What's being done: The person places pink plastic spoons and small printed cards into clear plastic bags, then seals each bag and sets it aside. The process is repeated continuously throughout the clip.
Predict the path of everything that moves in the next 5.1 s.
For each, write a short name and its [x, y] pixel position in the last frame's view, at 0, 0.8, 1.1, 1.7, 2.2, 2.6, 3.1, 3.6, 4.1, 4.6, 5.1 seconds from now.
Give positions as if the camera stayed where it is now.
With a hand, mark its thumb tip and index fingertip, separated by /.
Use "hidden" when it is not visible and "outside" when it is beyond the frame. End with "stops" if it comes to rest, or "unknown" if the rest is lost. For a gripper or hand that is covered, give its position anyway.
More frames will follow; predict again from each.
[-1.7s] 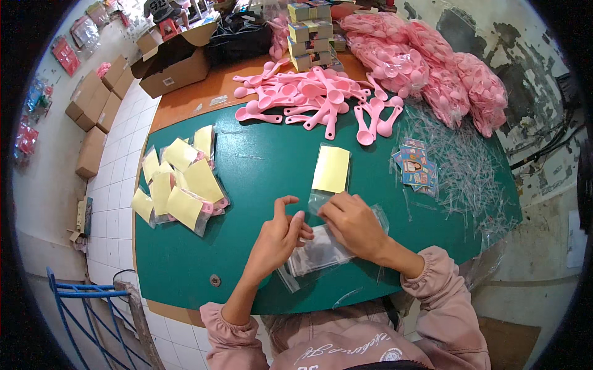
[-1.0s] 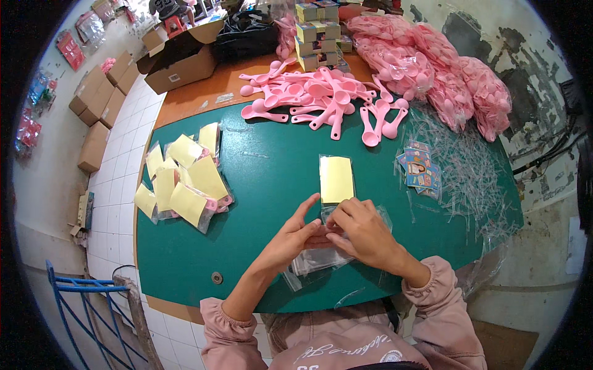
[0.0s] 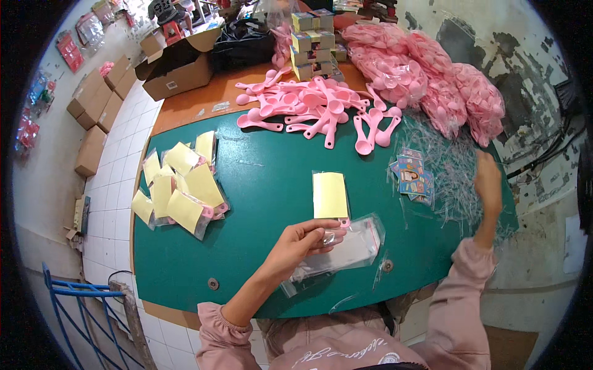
clear packet with card and spoon: [331, 201] [328, 199] [327, 202] [320, 201] [220, 165] stops
clear plastic bag: hidden hidden hidden hidden [334, 244] [328, 225] [327, 226] [334, 236] [331, 225] [326, 227] [326, 222]
printed card with yellow back: hidden hidden hidden [408, 172] [409, 173] [385, 191] [365, 215] [352, 234] [346, 201] [332, 221] [316, 241]
left hand: [321, 230]/[335, 224] [326, 233]/[320, 228] [322, 231]/[315, 228] [305, 225]/[303, 202] [339, 236]/[333, 219] [332, 221]/[329, 210] [335, 218]/[334, 202] [342, 220]/[341, 211] [328, 203]/[336, 208] [325, 203]/[332, 214] [322, 199]/[333, 203]
right hand: [470, 167]/[467, 155] [348, 223]/[351, 223] [349, 220]/[354, 217] [354, 214]/[353, 195] [420, 177]/[426, 171] [404, 181]/[395, 167] [378, 197]/[376, 188] [357, 214]/[357, 201] [362, 206]/[362, 186] [349, 227]/[345, 196] [348, 157]/[345, 154]

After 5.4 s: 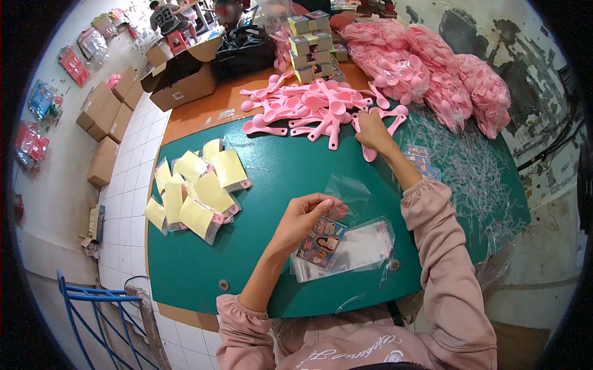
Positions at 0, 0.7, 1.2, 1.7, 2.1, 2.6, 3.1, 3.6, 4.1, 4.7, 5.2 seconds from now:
clear plastic bag: [334, 225] [330, 228] [331, 226] [322, 220] [314, 214] [327, 220] [328, 235] [328, 236] [329, 222] [336, 220] [330, 216]
printed card with yellow back: [322, 242] [324, 241] [326, 245] [322, 236] [317, 226] [323, 209] [325, 223] [326, 225] [325, 212] stops
pink plastic spoon: [365, 142] [350, 173] [334, 208] [320, 226] [309, 228] [331, 233] [331, 250] [334, 251] [334, 234] [347, 234] [341, 234]
left hand: [331, 200]/[340, 203] [331, 199]/[339, 195] [330, 197]/[341, 197] [319, 188]/[331, 184] [314, 183]/[324, 176] [319, 237]/[332, 231] [330, 275]/[308, 235] [333, 267]/[307, 230] [327, 255]/[337, 241] [331, 266]/[330, 251] [328, 254]/[322, 252]
right hand: [357, 131]/[359, 122] [361, 156]/[367, 132] [353, 173]/[347, 167] [341, 201]/[341, 187] [333, 204]/[329, 193] [357, 249]/[346, 240] [343, 291]/[341, 280] [349, 295]/[350, 288] [395, 222]/[393, 204] [359, 250]/[358, 241] [353, 236]/[357, 236]

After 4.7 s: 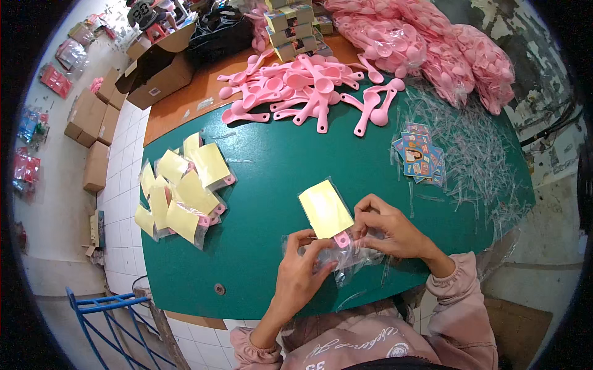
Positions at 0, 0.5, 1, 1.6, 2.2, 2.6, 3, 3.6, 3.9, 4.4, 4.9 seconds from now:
clear plastic bag: [329, 218] [322, 213] [319, 211] [193, 196] stops
printed card with yellow back: [325, 210] [320, 209] [317, 207] [190, 195] stops
clear plastic bag: hidden hidden hidden hidden [329, 221] [327, 206] [325, 224] [332, 230] [326, 228] [325, 210] [329, 230]
pink plastic spoon: [367, 111] [367, 111] [367, 111] [371, 116] [378, 164] [369, 171] [363, 181] [346, 211] [333, 224] [319, 233] [327, 241]
printed card with yellow back: hidden hidden hidden hidden hidden hidden hidden [421, 159] [421, 159] [416, 154] [367, 200]
left hand: [328, 261]/[326, 246] [325, 250]/[318, 248] [321, 249]/[318, 238] [318, 232]/[311, 216] [334, 207]/[329, 198] [329, 201]/[321, 184] [334, 206]/[338, 193] [337, 201]/[343, 190] [327, 201]/[348, 205] [312, 183]/[333, 186] [337, 199]/[351, 204]
right hand: [358, 245]/[356, 235] [351, 229]/[355, 227] [347, 225]/[346, 216] [357, 138]/[351, 131] [394, 142]/[395, 130] [391, 148]/[393, 136] [380, 160]/[380, 144] [359, 181]/[361, 160] [359, 193]/[353, 176] [419, 152]/[432, 147] [375, 186]/[374, 177]

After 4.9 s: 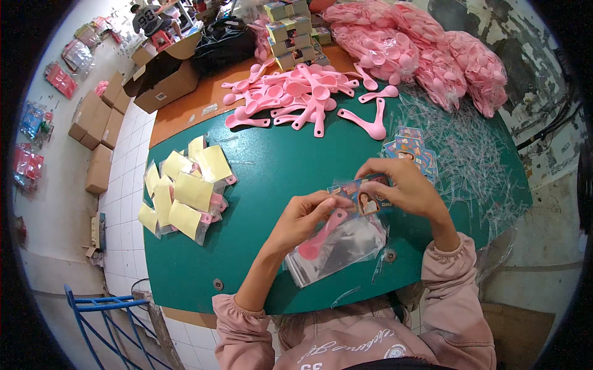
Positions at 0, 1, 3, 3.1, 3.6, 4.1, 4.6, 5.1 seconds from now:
clear plastic bag: [324, 227] [324, 226] [319, 201] [320, 203] [321, 202] [319, 207] [320, 220] [322, 227]
pink plastic spoon: [322, 235] [316, 235] [331, 223] hidden hidden hidden [312, 188] [336, 242]
printed card with yellow back: [359, 197] [366, 179] [318, 194] [319, 196] [319, 196] [317, 201] [317, 213] [318, 218]
left hand: [331, 197]/[345, 203] [328, 193]/[339, 194] [296, 247]/[286, 225] [292, 250]/[287, 234] [295, 256]/[302, 258] [296, 254]/[312, 256] [313, 259]/[330, 264] [314, 254]/[329, 258]
right hand: [367, 185]/[366, 176] [388, 169]/[387, 165] [336, 257]/[335, 243] [327, 255]/[327, 244] [327, 248]/[327, 240] [330, 257]/[325, 248] [328, 272]/[328, 261] [383, 269]/[383, 257]

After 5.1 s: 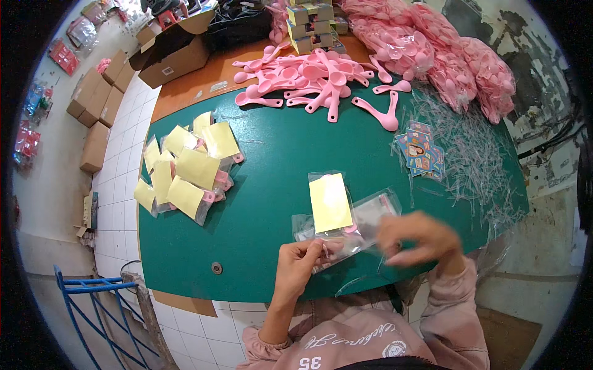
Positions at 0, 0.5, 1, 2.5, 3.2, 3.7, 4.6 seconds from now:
clear plastic bag: [333, 213] [330, 213] [329, 207] [200, 150] stops
printed card with yellow back: [330, 203] [328, 202] [328, 205] [200, 149] stops
clear plastic bag: hidden hidden hidden [353, 231] [339, 206] [342, 212] [335, 199]
pink plastic spoon: [372, 111] [372, 111] [372, 111] [399, 155] [381, 159] [358, 190] [327, 218]
pink plastic spoon: [392, 111] [392, 111] [392, 111] [373, 144] stops
left hand: [320, 240]/[335, 246] [320, 245]/[339, 252] [327, 240]/[321, 234] [352, 210]/[351, 200] [346, 190]/[338, 171] [347, 190]/[352, 186] [330, 170]/[347, 173]
right hand: [394, 259]/[394, 247] [362, 239]/[363, 221] [355, 228]/[358, 227] [402, 129]/[392, 128] [402, 140]/[404, 134] [375, 163]/[384, 150] [426, 157]/[435, 147]

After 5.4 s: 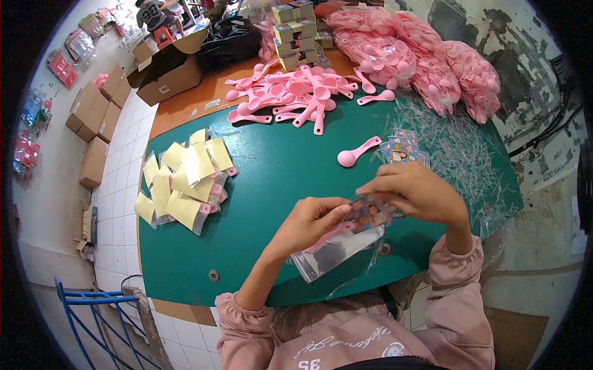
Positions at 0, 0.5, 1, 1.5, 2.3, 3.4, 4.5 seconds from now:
clear plastic bag: [334, 229] [324, 219] [332, 207] [318, 195] [314, 213] [317, 225] [210, 162]
pink plastic spoon: [328, 237] [313, 230] [330, 216] [336, 209] [326, 229] [336, 247] [231, 172]
printed card with yellow back: [372, 212] [335, 208] [324, 202] [316, 186] [312, 203] [317, 221] [206, 158]
left hand: [346, 208]/[351, 211] [322, 212]/[321, 179] [305, 221]/[312, 182] [316, 242]/[299, 213] [314, 242]/[305, 218] [314, 260]/[310, 255] [215, 197]/[206, 179]
right hand: [383, 197]/[365, 188] [350, 199]/[341, 192] [346, 204]/[351, 199] [338, 251]/[332, 236] [362, 262]/[364, 251] [342, 251]/[343, 246] [374, 157]/[369, 146]

